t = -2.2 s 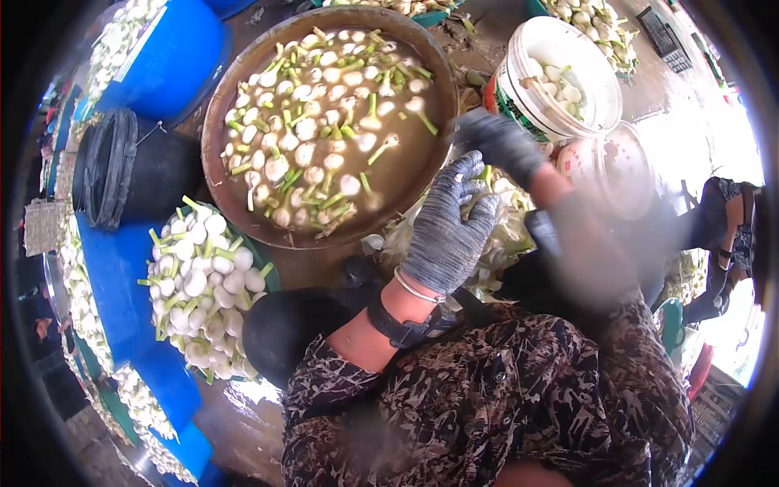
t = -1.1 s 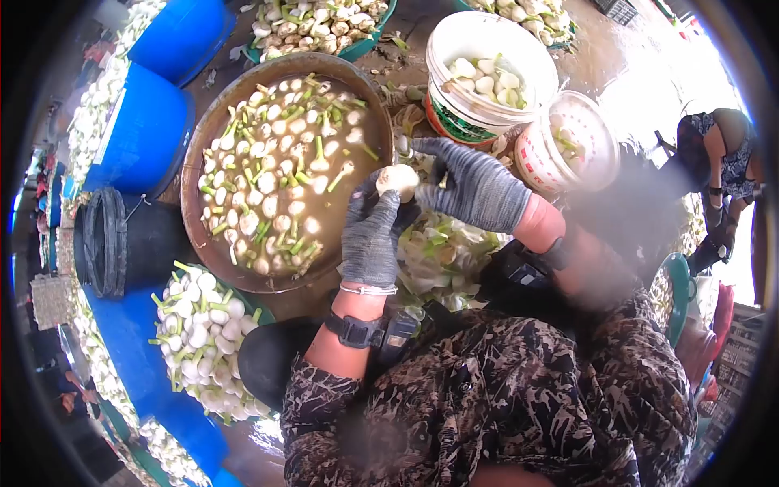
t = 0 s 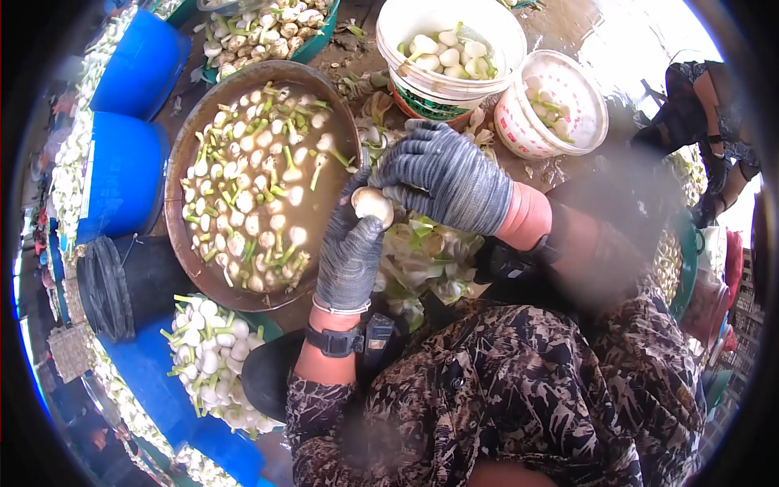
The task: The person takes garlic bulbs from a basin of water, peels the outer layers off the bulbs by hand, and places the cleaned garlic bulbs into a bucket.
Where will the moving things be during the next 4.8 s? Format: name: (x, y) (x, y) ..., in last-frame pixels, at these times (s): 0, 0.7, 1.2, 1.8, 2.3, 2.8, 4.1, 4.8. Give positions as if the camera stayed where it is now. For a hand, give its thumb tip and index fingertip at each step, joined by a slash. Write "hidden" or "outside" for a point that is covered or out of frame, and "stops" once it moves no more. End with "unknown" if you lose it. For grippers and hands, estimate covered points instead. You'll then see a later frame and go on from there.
white garlic bulb with green stem: (372, 206) (385, 218) (370, 205) (363, 196) (377, 196) (377, 190) (402, 184) (410, 179)
left hand: (375, 215)/(367, 176) (391, 222)/(376, 184) (380, 219)/(362, 179) (350, 204)/(362, 179) (367, 201)/(373, 180) (377, 201)/(378, 179) (409, 199)/(385, 174) (412, 193)/(398, 174)
right hand: (397, 187)/(388, 171) (400, 201)/(399, 190) (393, 202)/(397, 190) (434, 163)/(441, 140) (398, 194)/(394, 179) (395, 185)/(417, 173) (429, 161)/(437, 160) (431, 168)/(442, 167)

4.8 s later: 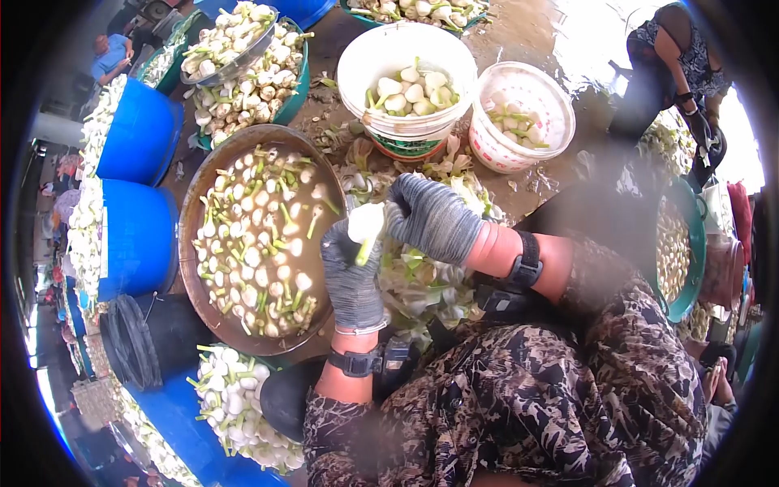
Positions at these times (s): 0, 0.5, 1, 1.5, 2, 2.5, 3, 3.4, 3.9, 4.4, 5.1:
white garlic bulb with green stem: (366, 224) (449, 123) hidden hidden hidden hidden hidden hidden hidden hidden hidden
white garlic bulb with green stem: (303, 281) (303, 281) (303, 281) (312, 247) (339, 242) (350, 232) (343, 252) (370, 269) (373, 273) (372, 276) (356, 263)
left hand: (376, 234)/(363, 219) (376, 247)/(358, 222) (293, 291)/(287, 273) (286, 293)/(272, 282) (340, 259)/(323, 237) (349, 245)/(335, 223) (324, 262)/(332, 225) (386, 284)/(353, 229) (389, 286)/(359, 232) (385, 294)/(358, 235) (368, 276)/(353, 247)
right hand: (389, 209)/(400, 206) (450, 105)/(433, 120) (295, 286)/(292, 271) (296, 252)/(297, 247) (341, 227)/(347, 214) (366, 211)/(368, 205) (360, 226)/(352, 210) (368, 243)/(372, 235) (370, 255)/(367, 245) (371, 263)/(368, 249) (366, 256)/(375, 248)

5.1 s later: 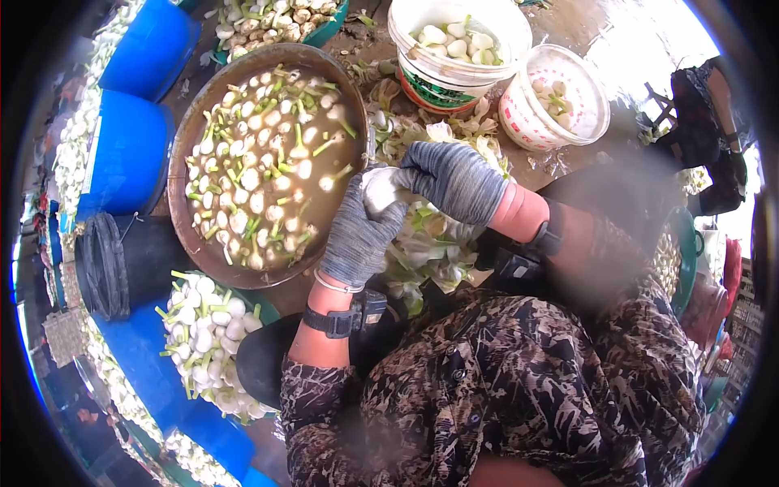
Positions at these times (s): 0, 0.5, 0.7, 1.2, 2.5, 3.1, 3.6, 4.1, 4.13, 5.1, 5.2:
white garlic bulb with green stem: (381, 190) (373, 188) (398, 179) (527, 19) hidden hidden hidden hidden hidden hidden hidden
white garlic bulb with green stem: hidden hidden hidden hidden (353, 171) (367, 158) (372, 164) (369, 173) (369, 174) (375, 178) (381, 182)
left hand: (397, 204)/(385, 170) (389, 196)/(373, 162) (403, 190)/(388, 147) (365, 185)/(346, 157) (348, 177)/(348, 163) (368, 166)/(356, 150) (373, 173)/(361, 155) (349, 176)/(365, 151) (351, 175)/(367, 151) (392, 188)/(378, 153) (391, 190)/(377, 150)
right hand: (403, 179)/(411, 175) (436, 163)/(447, 142) (411, 188)/(420, 213) (526, 20)/(511, 32) (375, 172)/(366, 138) (399, 145)/(407, 140) (398, 150)/(404, 144) (413, 119)/(410, 108) (407, 132)/(401, 119) (394, 167)/(394, 156) (395, 153)/(400, 151)

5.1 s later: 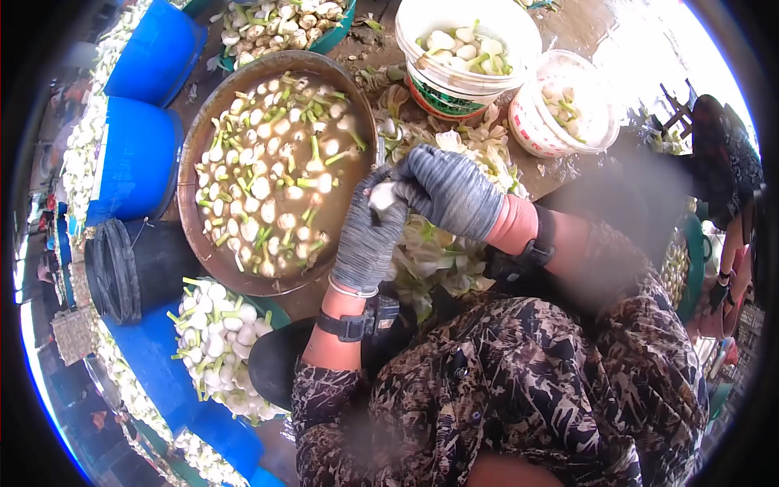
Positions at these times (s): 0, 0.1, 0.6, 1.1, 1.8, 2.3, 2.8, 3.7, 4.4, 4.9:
white garlic bulb with green stem: (385, 197) (390, 200) (353, 186) (483, 53) hidden hidden hidden hidden hidden hidden
white garlic bulb with green stem: hidden hidden hidden hidden hidden (336, 182) (359, 183) (372, 182) (379, 189) (402, 195)
left hand: (401, 207)/(387, 171) (400, 210)/(386, 169) (330, 182)/(351, 171) (384, 198)/(371, 169) (344, 219)/(333, 197) (316, 207)/(321, 194) (360, 195)/(351, 176) (377, 196)/(359, 179) (369, 193)/(380, 176) (408, 199)/(404, 171)
right hand: (403, 189)/(403, 177) (404, 172)/(409, 169) (429, 254)/(427, 228) (488, 30)/(475, 37) (339, 173)/(343, 161) (336, 156)/(338, 164) (390, 164)/(390, 154) (394, 172)/(400, 166) (408, 183)/(406, 169) (415, 182)/(422, 179)

